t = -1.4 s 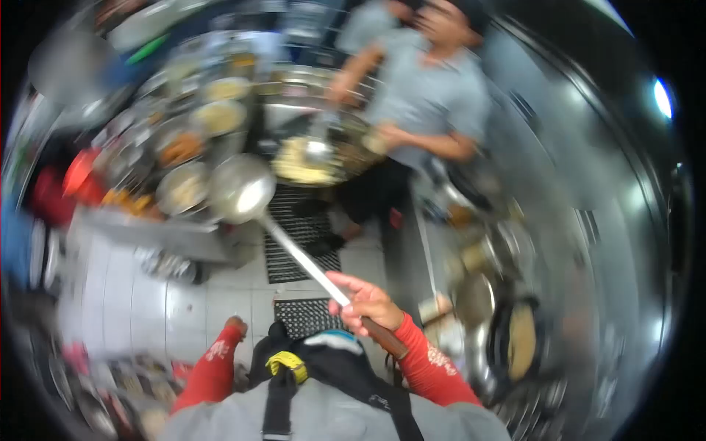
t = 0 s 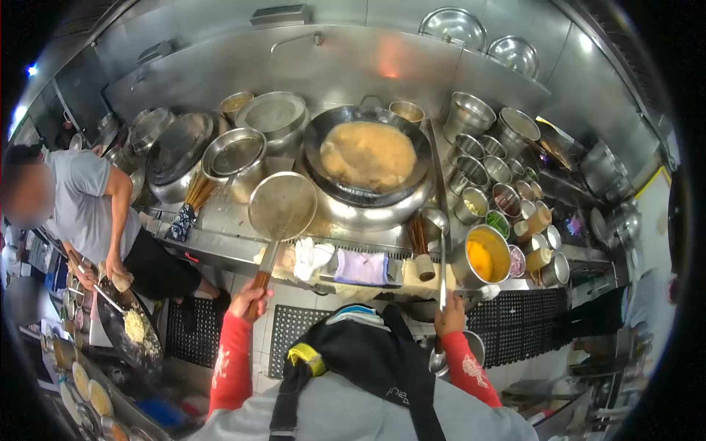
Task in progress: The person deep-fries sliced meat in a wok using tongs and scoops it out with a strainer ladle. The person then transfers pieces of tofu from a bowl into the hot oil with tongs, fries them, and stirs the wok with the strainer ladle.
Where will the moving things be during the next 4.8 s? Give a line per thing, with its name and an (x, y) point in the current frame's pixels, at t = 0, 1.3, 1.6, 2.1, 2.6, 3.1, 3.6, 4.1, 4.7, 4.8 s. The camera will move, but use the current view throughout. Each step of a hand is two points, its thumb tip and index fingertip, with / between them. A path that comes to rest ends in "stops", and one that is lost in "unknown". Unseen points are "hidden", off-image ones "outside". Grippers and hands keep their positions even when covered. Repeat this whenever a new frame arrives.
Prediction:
mesh strainer with wooden handle: (280, 214) (446, 145) (436, 133) (413, 114) (436, 151) (458, 132) (441, 95) (442, 92) (434, 90) (431, 89)
batch of sliced fried meat: (367, 155) (402, 155) (385, 143) (391, 160) (392, 159) (381, 144) (380, 155) stops
left hand: (259, 292)/(265, 280) (346, 176)/(348, 182) (327, 183)/(329, 172) (310, 167)/(312, 146) (333, 178)/(334, 182) (344, 166)/(347, 169) (329, 148)/(330, 129) (324, 151)/(320, 133) (316, 148)/(314, 133) (313, 149)/(310, 134)
right hand: (440, 311)/(448, 292) (450, 317)/(452, 310) (438, 324)/(447, 309) (436, 329)/(448, 312) (437, 322)/(450, 305) (407, 318)/(407, 313) (401, 293)/(404, 296) (397, 296)/(401, 299) (393, 295)/(398, 297) (383, 298)/(387, 298)

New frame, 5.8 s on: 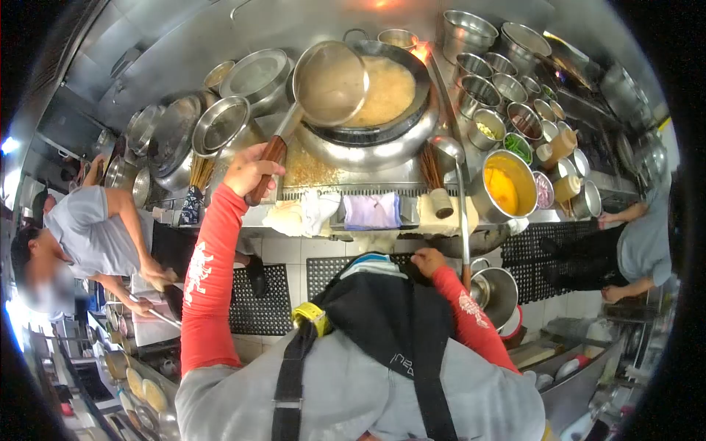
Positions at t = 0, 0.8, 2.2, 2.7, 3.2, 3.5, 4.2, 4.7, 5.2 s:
mesh strainer with wooden handle: (325, 90) (289, 48) (331, 75) (326, 40) (344, 47) (386, 46) (297, 46) (361, 76) (344, 40)
left hand: (277, 164)/(277, 147) (263, 115)/(261, 96) (290, 144)/(296, 132) (280, 122)/(281, 101) (311, 97)/(312, 92) (342, 98)/(344, 88) (257, 112)/(259, 101) (295, 143)/(303, 131) (280, 120)/(284, 98)
right hand: (412, 258)/(415, 256) (462, 258)/(463, 252) (461, 250)/(467, 242) (470, 258)/(474, 252) (472, 260)/(474, 253) (464, 267)/(467, 261) (463, 250)/(462, 249) (451, 267)/(453, 272) (463, 259)/(466, 256)

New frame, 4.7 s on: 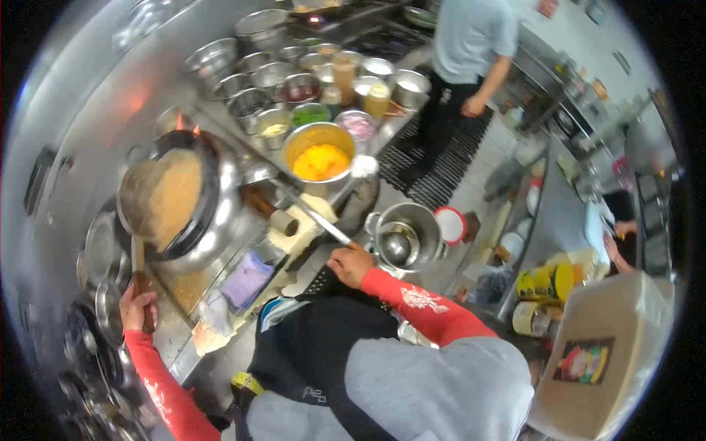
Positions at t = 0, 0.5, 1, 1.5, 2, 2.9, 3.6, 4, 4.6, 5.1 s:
long steel ladle with wooden grip: (300, 204) (281, 198) (284, 199) (285, 199) (286, 197) (285, 196) (288, 198) (285, 187) (171, 174) (182, 173)
mesh strainer with wooden handle: (141, 203) (104, 199) (101, 210) (134, 172) (90, 220) (112, 193) (120, 184) (68, 223) (107, 231) (128, 233)
left hand: (146, 295)/(145, 279) (121, 294)/(111, 274) (114, 273)/(112, 262) (136, 246)/(133, 237) (104, 288)/(103, 285) (118, 275)/(114, 266) (124, 275)/(121, 265) (103, 313)/(98, 295) (120, 292)/(116, 282) (129, 290)/(133, 285)
right hand: (331, 263)/(338, 263) (335, 246)/(337, 241) (350, 246)/(353, 240) (346, 249)/(347, 241) (340, 247)/(340, 231) (341, 241)/(336, 222) (343, 247)/(340, 231) (340, 248)/(336, 235) (240, 198)/(217, 178) (239, 198)/(220, 178)

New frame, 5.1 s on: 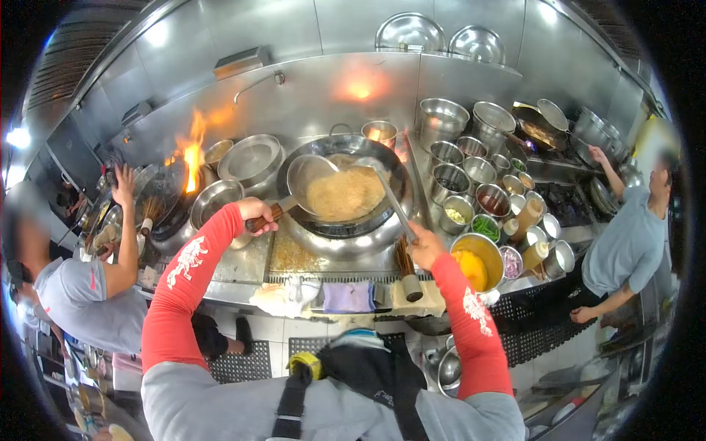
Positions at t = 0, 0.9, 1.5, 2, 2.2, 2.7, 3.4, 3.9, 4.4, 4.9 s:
long steel ladle with wooden grip: (388, 192) (391, 187) (380, 199) (405, 179) (397, 175) (386, 137) (417, 188) (434, 212) (441, 205) (393, 137)
mesh strainer with wooden handle: (310, 185) (338, 177) (352, 184) (327, 170) (317, 168) (302, 128) (319, 166) (302, 181) (324, 191) (340, 166)
batch of sliced fried meat: (345, 194) (338, 174) (332, 182) (325, 166) (317, 166) (306, 122) (323, 168) (306, 184) (332, 195) (348, 168)
left hand: (270, 218)/(274, 218) (328, 207)/(330, 206) (350, 205)/(352, 207) (333, 198)/(335, 198) (321, 201)/(323, 200) (276, 202)/(286, 196) (283, 216)/(294, 211) (257, 224)/(263, 220) (263, 225)/(273, 223) (281, 222)/(296, 215)
right hand: (411, 247)/(410, 221) (401, 287)/(412, 259) (379, 272)/(393, 247) (397, 281)/(413, 254) (399, 280)/(413, 252) (403, 231)/(412, 200) (418, 285)/(433, 257) (435, 310)/(450, 279) (436, 311)/(452, 277) (413, 227)/(419, 190)

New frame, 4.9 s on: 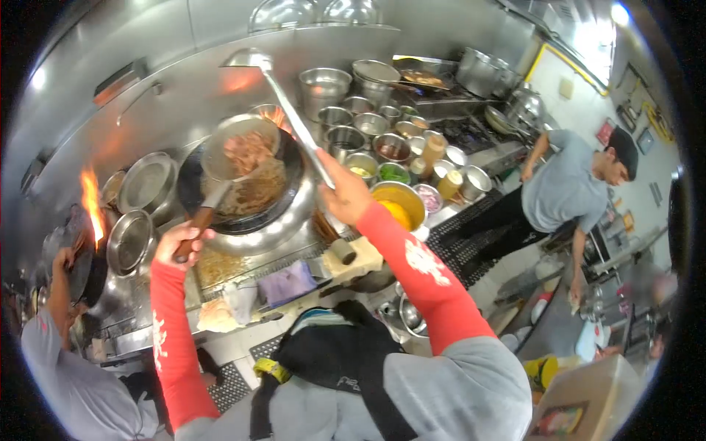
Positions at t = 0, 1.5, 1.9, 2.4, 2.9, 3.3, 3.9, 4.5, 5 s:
long steel ladle with wooden grip: (287, 108) (235, 156) (258, 115) (229, 191) (232, 169) (227, 184) (206, 285) outside hidden
mesh strainer with wooden handle: (238, 153) (231, 158) (219, 137) (224, 175) (197, 176) (192, 195) (208, 251) (222, 231) (222, 231)
batch of sliced fried meat: (248, 152) (221, 158) (213, 139) (221, 171) (216, 146) (222, 150) (175, 255) outside hidden
left hand: (198, 230)/(209, 219) (222, 249)/(221, 235) (213, 236)/(210, 221) (222, 239)/(227, 239) (198, 257)/(196, 248) (194, 314)/(190, 295) (225, 342)/(228, 334) outside outside
right hand: (329, 189)/(325, 152) (287, 215)/(275, 183) (299, 184)/(292, 146) (257, 200)/(256, 198) (259, 169)/(258, 170) (278, 182)/(264, 180) (294, 259)/(264, 248) outside unknown

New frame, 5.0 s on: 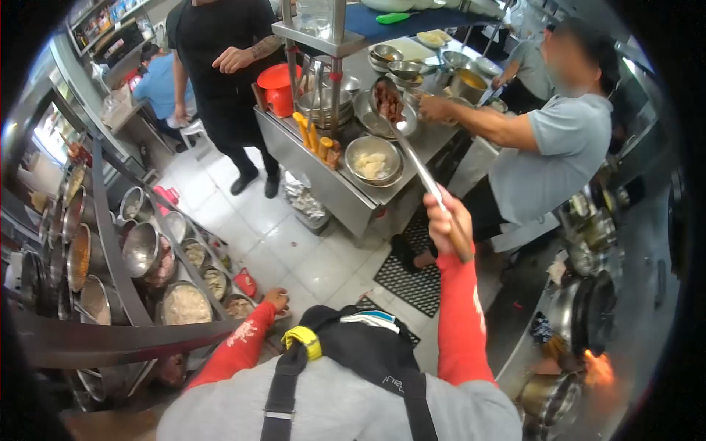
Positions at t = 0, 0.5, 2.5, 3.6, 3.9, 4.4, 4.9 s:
long steel ladle with wooden grip: (408, 149) (391, 114) hidden hidden outside stops
steel bowl of tofu pieces: (372, 161) (372, 161) (372, 161) (398, 247) (446, 361) outside outside
batch of sliced fried meat: (388, 101) (382, 122) (382, 122) hidden hidden hidden hidden
left hand: (286, 299)/(286, 293) (281, 308)/(281, 299) (378, 344)/(380, 345) (371, 284)/(369, 285) (444, 392)/(445, 388) outside outside
right hand: (447, 196)/(432, 185) (412, 164)/(403, 157) outside (428, 440)/(437, 435) outside outside outside

